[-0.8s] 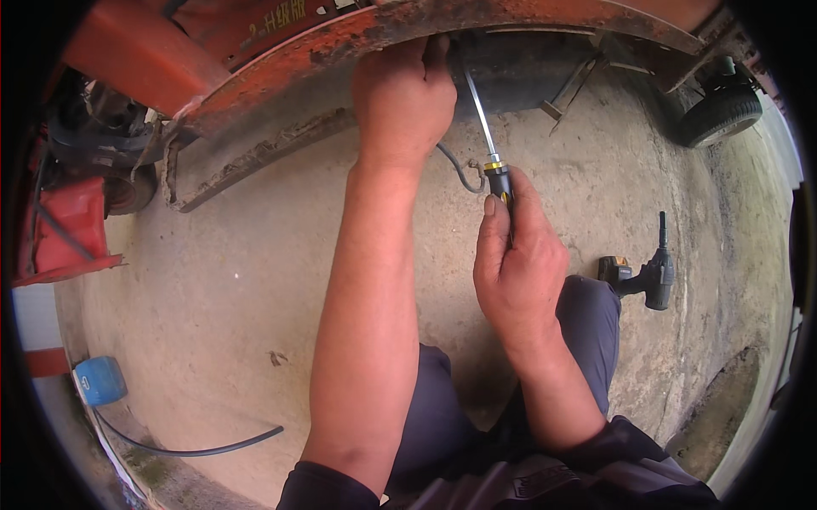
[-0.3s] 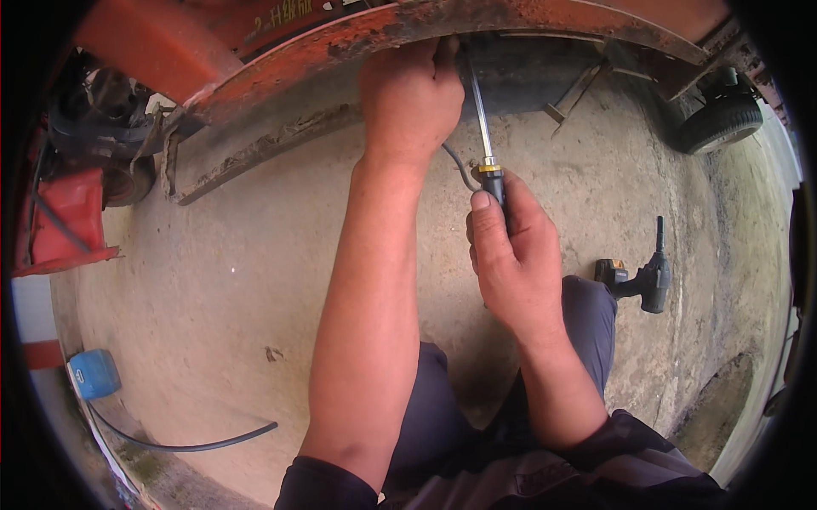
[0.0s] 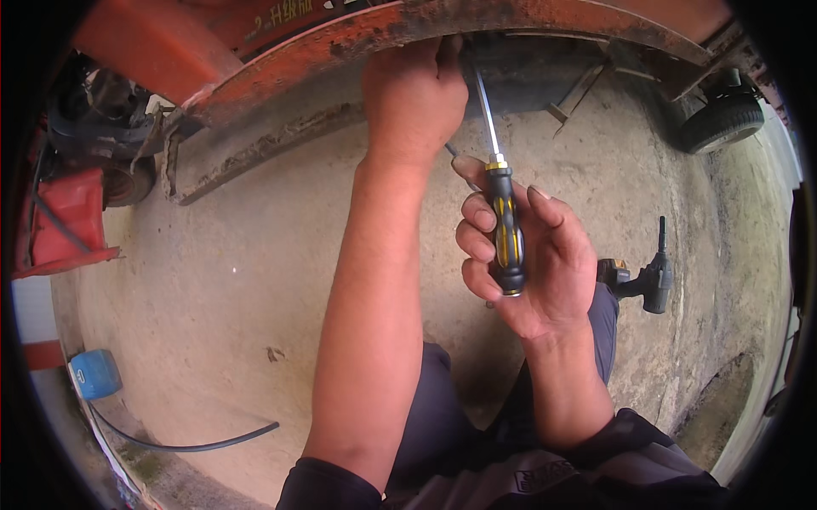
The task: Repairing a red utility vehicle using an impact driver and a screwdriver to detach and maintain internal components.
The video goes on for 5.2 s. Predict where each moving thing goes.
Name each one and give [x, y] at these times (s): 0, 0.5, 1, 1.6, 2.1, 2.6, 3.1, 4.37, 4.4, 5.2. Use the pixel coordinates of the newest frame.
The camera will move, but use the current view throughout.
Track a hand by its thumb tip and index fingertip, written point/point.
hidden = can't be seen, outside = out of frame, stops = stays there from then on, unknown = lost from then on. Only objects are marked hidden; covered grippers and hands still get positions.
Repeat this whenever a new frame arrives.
black and yellow screwdriver: [498, 170] [504, 169] [498, 171] [493, 289] [510, 299] stops
black vehicle battery: [516, 71] [516, 71] [516, 71] [516, 71] [498, 71] [486, 69] stops
wire lead with terminal and white connector: hidden hidden hidden hidden hidden [444, 94] [436, 96] [446, 104] [449, 107] [399, 128]
left hand: [456, 42]/[453, 28] [454, 42]/[451, 26] [452, 38]/[444, 21] [453, 42]/[447, 27] [447, 43]/[436, 31] [434, 55]/[428, 49] [439, 60]/[436, 53] [448, 49]/[429, 36] [457, 44]/[438, 28] [388, 107]/[376, 82]
right hand: [527, 190]/[473, 164] [501, 204]/[489, 175] [486, 199]/[506, 160] [498, 298]/[502, 291] [515, 84]/[549, 59] [510, 80]/[542, 59] [511, 82]/[540, 56] [519, 71]/[551, 37] [519, 71]/[551, 37] [516, 75]/[545, 46]

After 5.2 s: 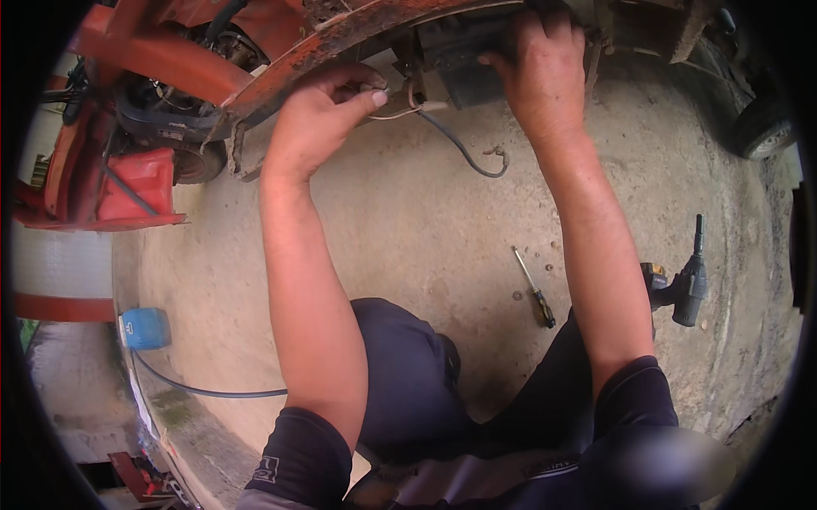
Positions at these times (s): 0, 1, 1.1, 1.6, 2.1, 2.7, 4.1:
black vehicle battery: [475, 59] [474, 58] [472, 57] [477, 56] [486, 50] [483, 49] [536, 46]
wire lead with terminal and white connector: [396, 112] [424, 122] [423, 123] [439, 125] [439, 125] [439, 125] hidden
left hand: [382, 95]/[377, 76] [409, 103]/[401, 74] [409, 106]/[400, 75] [443, 25]/[428, 9] [443, 17]/[433, 5] [444, 29]/[430, 11] [503, 35]/[497, 10]
right hand: [501, 57]/[519, 25] [490, 50]/[515, 23] [490, 49]/[514, 21] [500, 58]/[516, 24] [495, 58]/[516, 29] [498, 64]/[519, 40] [505, 83]/[519, 76]

